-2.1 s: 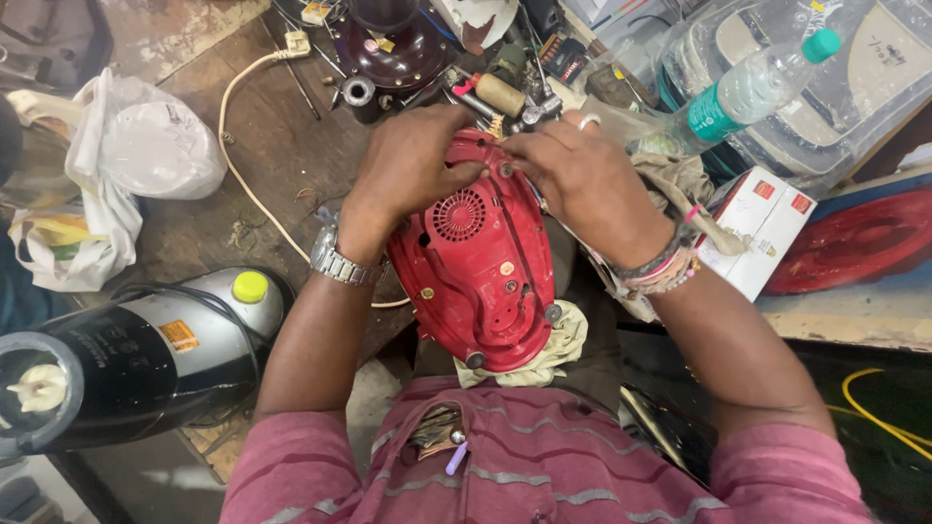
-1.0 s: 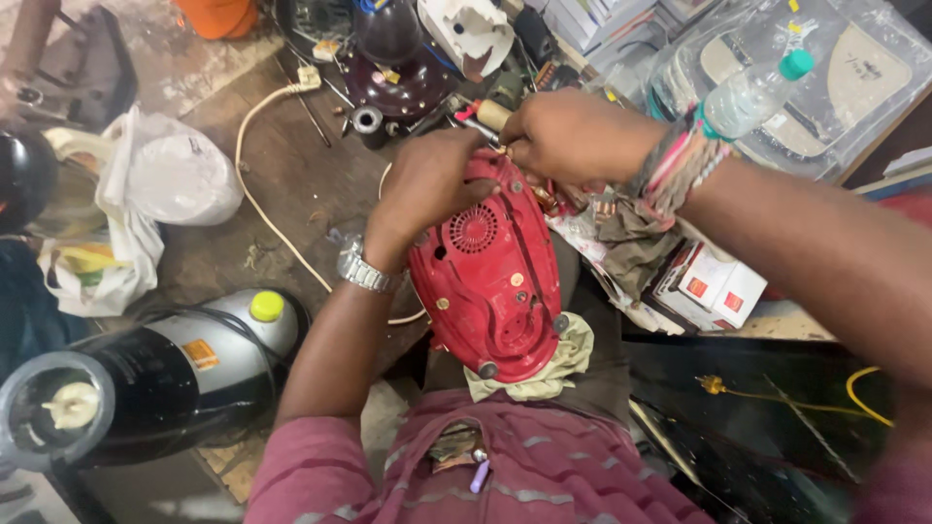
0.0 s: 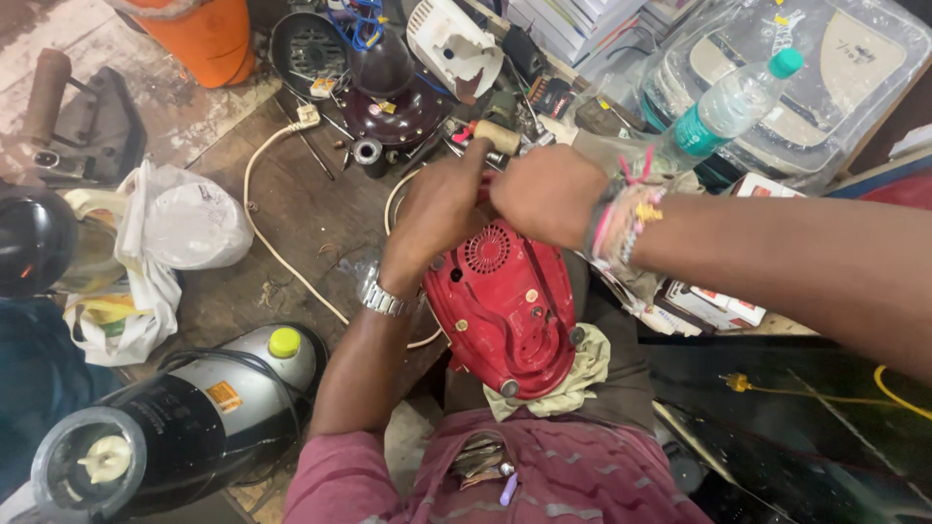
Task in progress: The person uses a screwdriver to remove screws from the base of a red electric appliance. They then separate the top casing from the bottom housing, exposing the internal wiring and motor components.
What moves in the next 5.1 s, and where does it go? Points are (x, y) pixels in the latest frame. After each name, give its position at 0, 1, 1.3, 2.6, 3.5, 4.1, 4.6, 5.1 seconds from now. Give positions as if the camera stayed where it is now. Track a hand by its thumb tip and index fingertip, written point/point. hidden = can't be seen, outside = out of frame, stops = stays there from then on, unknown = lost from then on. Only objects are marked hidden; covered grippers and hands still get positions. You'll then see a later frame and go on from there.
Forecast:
green-handled screwdriver: hidden hidden hidden (506, 180) (525, 183) (552, 187) (534, 187) (531, 181)
left hand: (498, 204)/(487, 154) (485, 202)/(486, 137) (485, 207)/(484, 146) (497, 213)/(479, 171) stops
right hand: (519, 203)/(530, 199) (520, 202)/(518, 196) (514, 216)/(529, 207) (527, 168)/(525, 167) (536, 178)/(533, 160) (549, 198)/(547, 177) (532, 205)/(530, 182) (544, 195)/(531, 176)

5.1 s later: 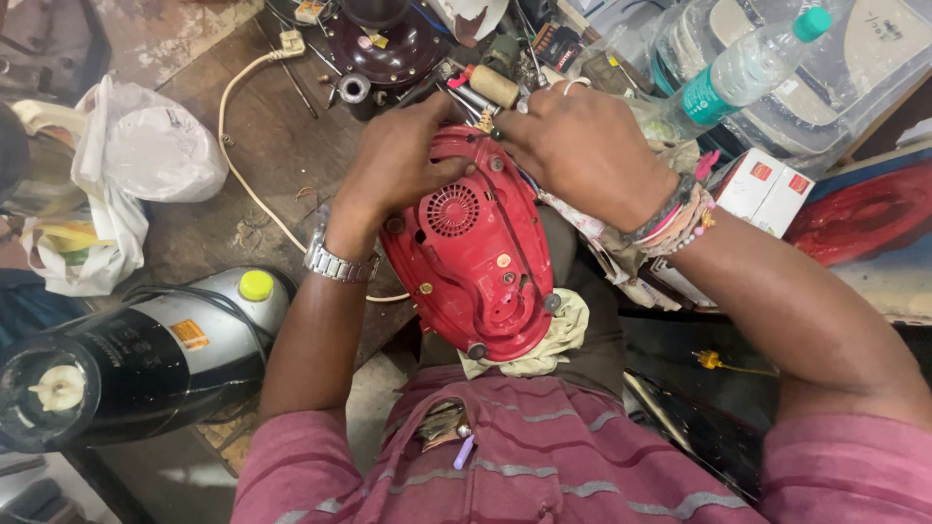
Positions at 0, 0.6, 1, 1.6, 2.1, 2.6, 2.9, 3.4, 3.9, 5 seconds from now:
red oval appliance base cover: (467, 246) (470, 249) (475, 242) (457, 242) (466, 239) (466, 237) (445, 208) (436, 172) (443, 168) (446, 178)
green-handled screwdriver: (502, 135) (497, 126) (495, 121) hidden hidden (590, 249) (564, 313) (533, 295) (570, 282) (478, 289)
left hand: (465, 163)/(456, 118) (461, 170)/(457, 125) (468, 162)/(469, 113) (456, 158)/(455, 108) (461, 151)/(462, 106) (451, 148)/(435, 95) (418, 94)/(399, 48) (385, 264)/(387, 259) (486, 309)/(484, 253) (403, 265)/(404, 228)
right hand: (515, 153)/(504, 130) (513, 153)/(512, 138) (501, 144)/(503, 137) (489, 148)/(490, 141) (493, 164)/(501, 153) (558, 244)/(579, 224) (522, 353)/(527, 295) (506, 326)/(500, 286) (548, 295)/(549, 261) (456, 311)/(478, 283)

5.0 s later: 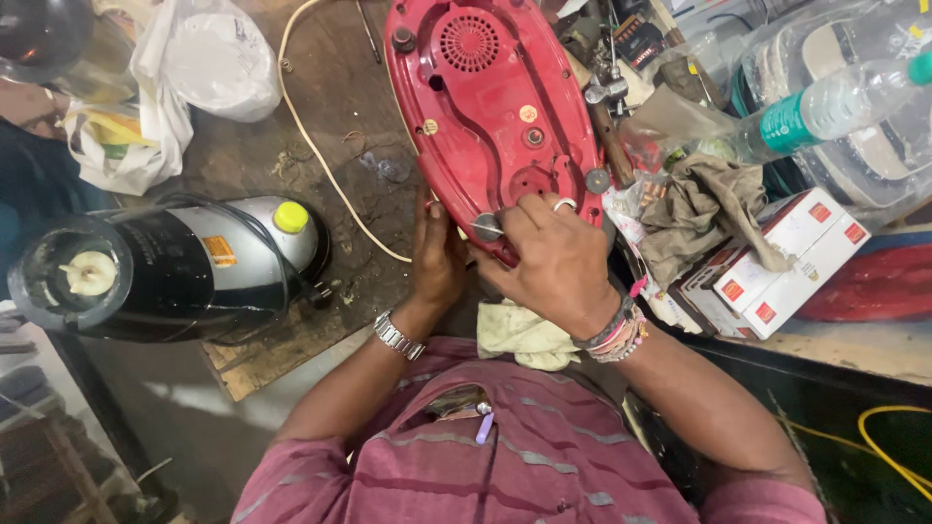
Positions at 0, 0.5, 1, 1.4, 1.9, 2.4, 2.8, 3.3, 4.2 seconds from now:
red oval appliance base cover: (495, 124) (479, 116) (498, 106) (506, 100) (505, 96) (515, 94) (519, 89) (523, 88) (531, 87)
green-handled screwdriver: (505, 236) (599, 183) (636, 251) (619, 267) (577, 255) (608, 276) (586, 264) (581, 249) (587, 238)
left hand: (432, 206)/(439, 173) (431, 202)/(406, 164) (502, 241)/(528, 211) (522, 254)/(535, 214) (528, 245)/(546, 204) (531, 234)/(559, 192) (539, 226)/(564, 180) (546, 216)/(582, 167) (553, 211)/(594, 156)
right hand: (480, 254)/(507, 229) (575, 202)/(585, 175) (620, 259)/(628, 233) (583, 255)/(611, 225) (563, 240)/(560, 228) (590, 271)/(600, 242) (569, 258)/(578, 237) (571, 242)/(575, 223) (573, 237)/(581, 216)

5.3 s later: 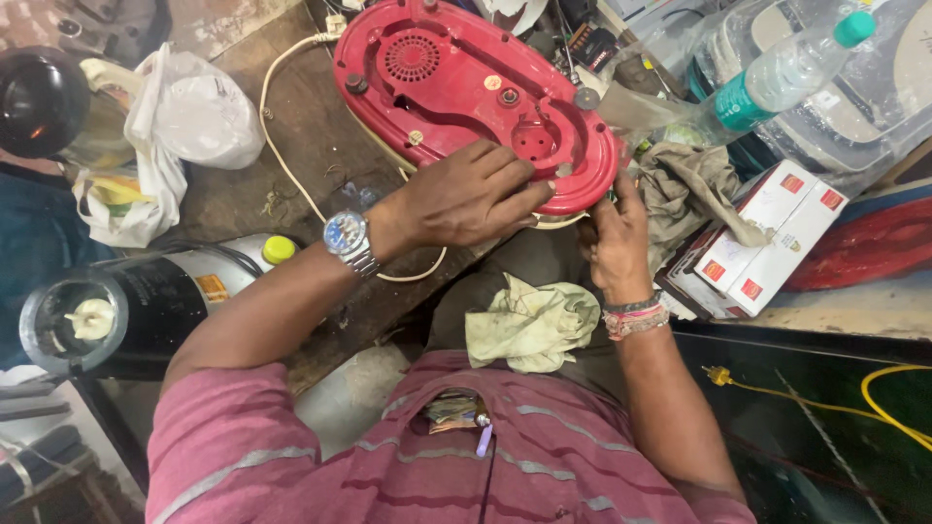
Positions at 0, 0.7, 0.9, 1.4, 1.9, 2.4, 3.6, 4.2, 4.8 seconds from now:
red oval appliance base cover: (473, 106) (464, 109) (467, 112) (459, 116) (461, 126) (466, 130) (453, 136) (449, 135) (454, 119)
cream appliance housing with motor, wiring and cord: (437, 182) (408, 179) (414, 181) (428, 186) (442, 191) hidden (426, 230) (423, 232) (430, 217)
green-handled screwdriver: (612, 196) (592, 209) (599, 207) (599, 205) (601, 213) (610, 210) (638, 269) (566, 267) (529, 211)
left hand: (522, 220)/(543, 186) (541, 227)/(551, 175) (538, 229)/(548, 174) (529, 235)/(538, 183) (531, 243)/(542, 191) (543, 247)/(549, 195) (537, 297)/(549, 268) (542, 291)/(541, 261) (533, 272)/(537, 261)
right hand: (594, 197)/(595, 165) (568, 216)/(590, 174) (567, 214)/(598, 166) (570, 223)/(607, 165) (571, 225)/(606, 175) (578, 221)/(599, 177) (581, 259)/(608, 230) (568, 242)/(533, 208) (569, 211)/(514, 155)

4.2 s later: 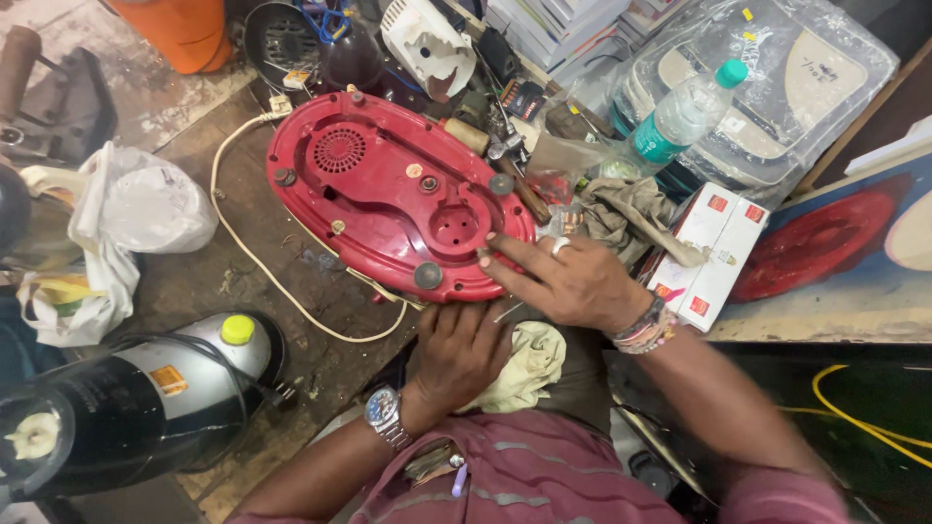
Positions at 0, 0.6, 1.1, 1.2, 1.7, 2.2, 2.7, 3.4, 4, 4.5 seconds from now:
red oval appliance base cover: (399, 194) (390, 188) (406, 171) (415, 173) (472, 153) (455, 159) (460, 144) (503, 75) (489, 71) (497, 60)
cream appliance housing with motor, wiring and cord: (386, 285) (392, 270) (408, 249) (404, 243) (402, 239) (395, 237) (397, 233) (402, 227) (399, 217) (402, 218)
green-handled screwdriver: (521, 306) (480, 258) (544, 222) (543, 225) (553, 222) (563, 218) (572, 215) (598, 133) (617, 74) (626, 46)
left hand: (507, 328)/(502, 300) (496, 311)/(499, 300) (477, 328)/(479, 321) (471, 341)/(473, 333) (471, 348)/(476, 330) (475, 333)/(485, 287) (480, 339)/(488, 291) (485, 353)/(492, 308) (480, 343)/(489, 297) (474, 344)/(487, 298)
right hand: (521, 281)/(483, 254) (517, 253)/(459, 209) (577, 237)/(501, 191) (584, 208)/(517, 173) (622, 175)/(614, 112) (554, 223)/(560, 204) (589, 155)/(595, 138) (638, 4)/(626, 22) outside/(609, 22) outside

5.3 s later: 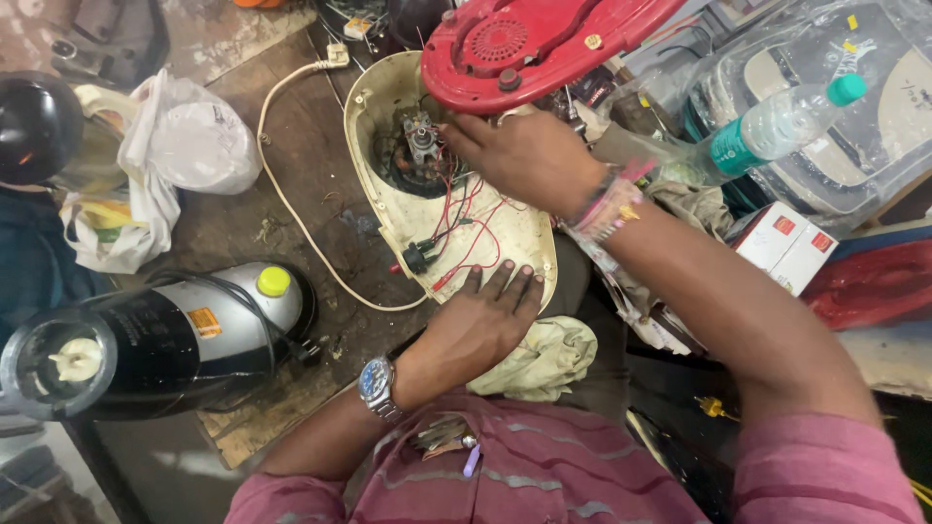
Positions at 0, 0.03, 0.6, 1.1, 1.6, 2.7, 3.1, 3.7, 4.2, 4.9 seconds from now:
red oval appliance base cover: (556, 32) (556, 32) (556, 32) (556, 32) (539, 27) (605, 13) (594, 53) (551, 109) stops
cream appliance housing with motor, wiring and cord: (449, 185) (448, 186) (455, 181) (452, 182) (449, 189) (459, 193) (460, 175) (450, 120) (439, 79) (355, 56)
green-handled screwdriver: (664, 99) (661, 101) (611, 147) (633, 133) hidden (667, 88) (570, 139) (590, 249) (572, 275) (492, 239)
left hand: (514, 321)/(532, 277) (514, 321)/(532, 277) (516, 322)/(536, 278) (520, 320)/(538, 275) (511, 328)/(532, 284) (502, 346)/(525, 304) (519, 317)/(541, 273) (547, 235)/(556, 197) (563, 125)/(562, 96) (445, 139)/(440, 101)
right hand: (487, 155)/(456, 132) (479, 151)/(448, 128) (576, 163)/(590, 126) (647, 73)/(627, 72) (604, 2)/(614, 8) (676, 28)/(671, 39) (594, 98)/(583, 98) (580, 208)/(574, 196) (567, 252)/(573, 222) (485, 252)/(481, 224)

